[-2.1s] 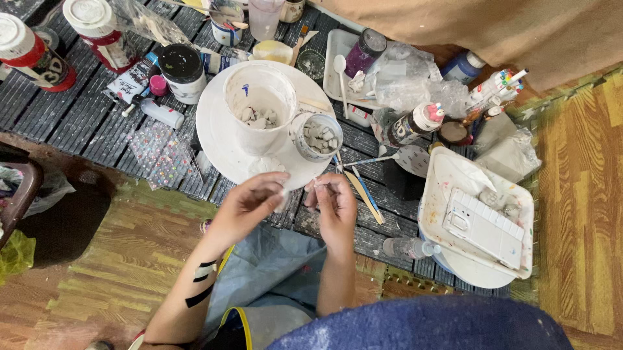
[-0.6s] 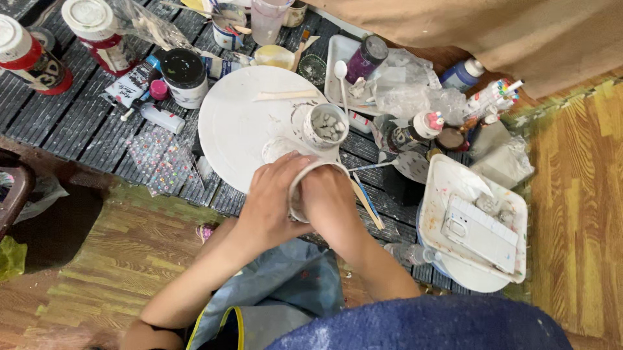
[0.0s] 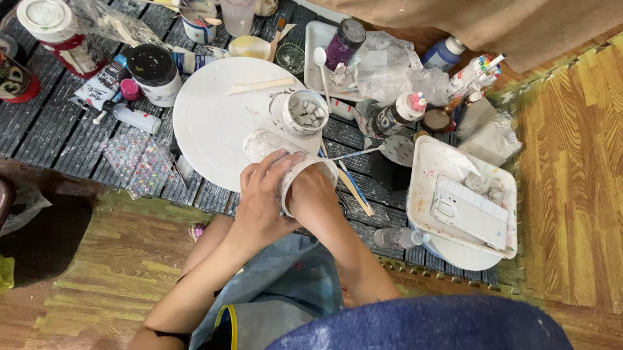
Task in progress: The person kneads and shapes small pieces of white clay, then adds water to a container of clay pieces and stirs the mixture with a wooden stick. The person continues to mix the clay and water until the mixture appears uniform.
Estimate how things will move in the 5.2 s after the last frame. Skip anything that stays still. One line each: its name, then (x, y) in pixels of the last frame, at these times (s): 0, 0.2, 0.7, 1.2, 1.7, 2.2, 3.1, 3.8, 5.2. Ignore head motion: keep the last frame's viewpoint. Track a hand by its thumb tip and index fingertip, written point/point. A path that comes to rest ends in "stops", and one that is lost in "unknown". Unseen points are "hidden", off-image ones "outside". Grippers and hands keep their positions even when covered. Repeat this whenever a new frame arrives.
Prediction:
large translucent plastic cup: (297, 175) (295, 175) (293, 174) (282, 169) (283, 168) (281, 169) (283, 177) (259, 147) (242, 109)
small white clay piece: hidden hidden hidden hidden hidden hidden hidden (324, 174) (278, 202)
left hand: (312, 213)/(287, 161) (308, 213)/(288, 160) (307, 214)/(287, 162) (303, 219)/(297, 170) (303, 220)/(300, 171) (301, 219)/(298, 167) (291, 222)/(276, 162) (280, 184)/(237, 109) (278, 209)/(279, 194)
right hand: (285, 182)/(282, 167) (285, 182)/(281, 166) (282, 185)/(281, 169) (279, 180)/(280, 164) (281, 180)/(280, 169) (283, 173)/(284, 168) (269, 171)/(271, 160) (326, 176)/(323, 167) (304, 200)/(300, 197)

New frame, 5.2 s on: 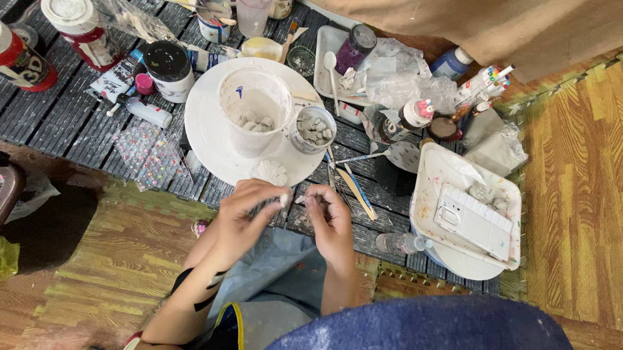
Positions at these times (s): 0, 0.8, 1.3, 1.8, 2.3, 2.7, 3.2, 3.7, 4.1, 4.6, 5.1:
small white clay piece: (284, 199) (296, 206) (309, 195) (302, 193) (295, 199) (292, 202) stops
left hand: (284, 206)/(286, 191) (284, 221)/(287, 211) (299, 209)/(297, 187) (293, 203)/(298, 192) (289, 206)/(292, 192) (287, 211)/(289, 197) (283, 210)/(287, 196) (284, 210)/(288, 199) (284, 210)/(286, 199) (285, 212)/(289, 202) (285, 209)/(289, 206)
right hand: (309, 200)/(305, 196) (298, 207)/(294, 200) (306, 203)/(322, 169) (304, 203)/(310, 188) (296, 208)/(303, 195) (300, 209)/(301, 202) (295, 211)/(299, 202) (295, 208)/(299, 201) (293, 208)/(300, 201) (294, 212)/(296, 199) (298, 208)/(302, 204)

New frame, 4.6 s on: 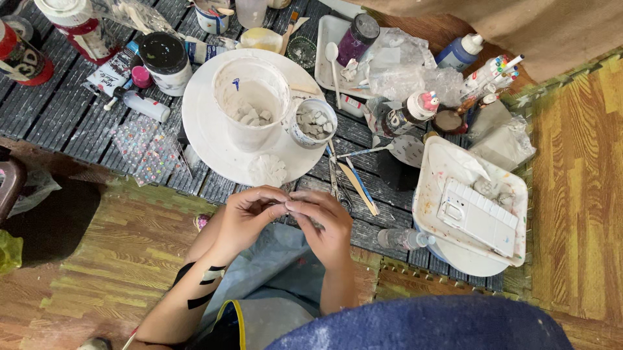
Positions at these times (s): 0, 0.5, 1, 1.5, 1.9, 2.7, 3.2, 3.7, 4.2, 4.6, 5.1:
large translucent plastic cup: (250, 103) (250, 103) (250, 103) (250, 103) (250, 103) (267, 170) (267, 186) (285, 175) (286, 174) (279, 115) (276, 109)
small white clay piece: (288, 204) (291, 203) (286, 200) (287, 202) (275, 189) hidden hidden hidden hidden hidden hidden
small white clay piece: hidden hidden hidden hidden hidden hidden hidden hidden hidden (323, 188) (304, 204)
left hand: (283, 210)/(287, 200) (284, 206)/(288, 203) (275, 197)/(283, 198) (280, 197)/(287, 196) (268, 186)/(274, 185) (262, 202)/(251, 171) (270, 209)/(250, 187) (287, 208)/(280, 189) (287, 202)/(284, 181) (276, 164)/(257, 112) (296, 215)/(301, 201)
right hand: (292, 211)/(294, 199) (297, 207)/(300, 204) (296, 211)/(300, 206) (293, 206)/(298, 203) (291, 212)/(293, 208) (310, 211)/(309, 205) (316, 204)/(316, 195) (285, 177)/(285, 173) (287, 183)/(290, 168) (324, 191)/(331, 181) (311, 204)/(313, 196)

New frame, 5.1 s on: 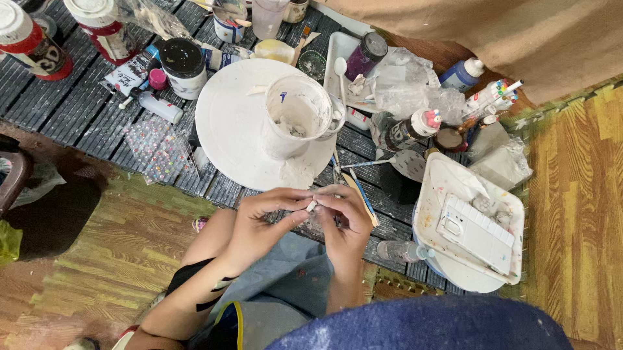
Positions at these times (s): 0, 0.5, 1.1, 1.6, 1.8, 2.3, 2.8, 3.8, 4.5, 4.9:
flat white clay disc: (297, 174) (297, 174) (297, 174) (297, 174) (297, 174) (297, 174) (321, 175) (299, 105) (292, 101) (282, 101)
small white clay piece: (311, 206) (307, 205) (302, 207) (282, 182) (277, 140) hidden hidden hidden hidden hidden
left hand: (304, 216)/(310, 203) (299, 218)/(302, 211) (294, 215)/(296, 209) (274, 187)/(274, 183) (278, 154)/(268, 141) (268, 176)/(262, 162) (309, 194)/(316, 160) (288, 113)/(286, 99) (286, 116)/(285, 98) (286, 108)/(276, 94)
right hand: (318, 207)/(321, 199) (316, 205)/(320, 201) (309, 205)/(311, 200) (320, 214)/(323, 212) (300, 233)/(296, 227) (305, 183)/(317, 177) (338, 176)/(342, 164) (307, 109)/(311, 93) (304, 105)/(298, 83) (291, 116)/(295, 105)

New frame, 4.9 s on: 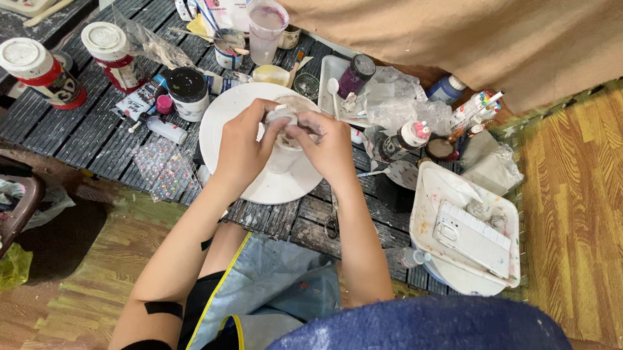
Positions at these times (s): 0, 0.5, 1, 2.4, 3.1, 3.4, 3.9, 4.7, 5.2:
large translucent plastic cup: (288, 134) (288, 134) (288, 134) (288, 134) (289, 184) (245, 166) (270, 126) (275, 161) (271, 132)
flat white clay disc: (280, 115) (281, 112) (284, 111) (292, 122) hidden hidden hidden hidden hidden
knobbly white clay lump: (349, 101) (349, 101) (349, 101) (349, 101) (349, 101) (349, 101) (349, 101) (349, 101) (405, 67)
left hand: (284, 121)/(275, 109) (283, 118)/(273, 108) (281, 115)/(281, 99) (278, 128)/(292, 109) (297, 202)/(273, 174) (272, 182)/(210, 144) (290, 152)/(235, 94) (275, 175)/(267, 147) (261, 162)/(240, 110)
right hand: (289, 128)/(293, 119) (286, 126)/(293, 119) (285, 127)/(287, 118) (293, 128)/(297, 113) (344, 187)/(356, 177) (323, 195)/(326, 186) (346, 181)/(346, 176) (365, 103)/(377, 90) (396, 64)/(409, 61)

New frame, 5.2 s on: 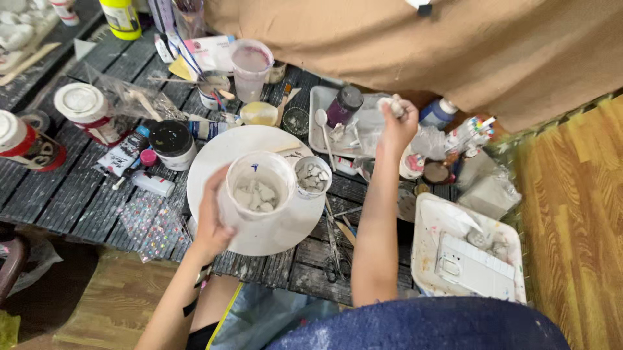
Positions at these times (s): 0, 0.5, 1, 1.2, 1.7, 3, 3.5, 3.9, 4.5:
large translucent plastic cup: (259, 189) (271, 198) stops
knobbly white clay lump: (393, 106) (279, 154) (272, 152) (273, 149) (274, 160) (269, 170) (274, 173) (275, 174) (272, 144)
left hand: (250, 218)/(227, 167) (279, 171)/(271, 139) (269, 169)/(261, 147) (268, 162)/(257, 153) (276, 175)/(263, 154) (282, 179)/(264, 164) (283, 181)/(268, 166) (283, 182)/(268, 165) (274, 165)/(250, 141)
right hand: (385, 101)/(398, 97) (282, 161)/(276, 135) (276, 161)/(274, 137) (275, 157)/(281, 132) (284, 159)/(280, 145) (290, 161)/(269, 156) (291, 145)/(279, 161) (291, 142)/(279, 157) (283, 148)/(280, 131)

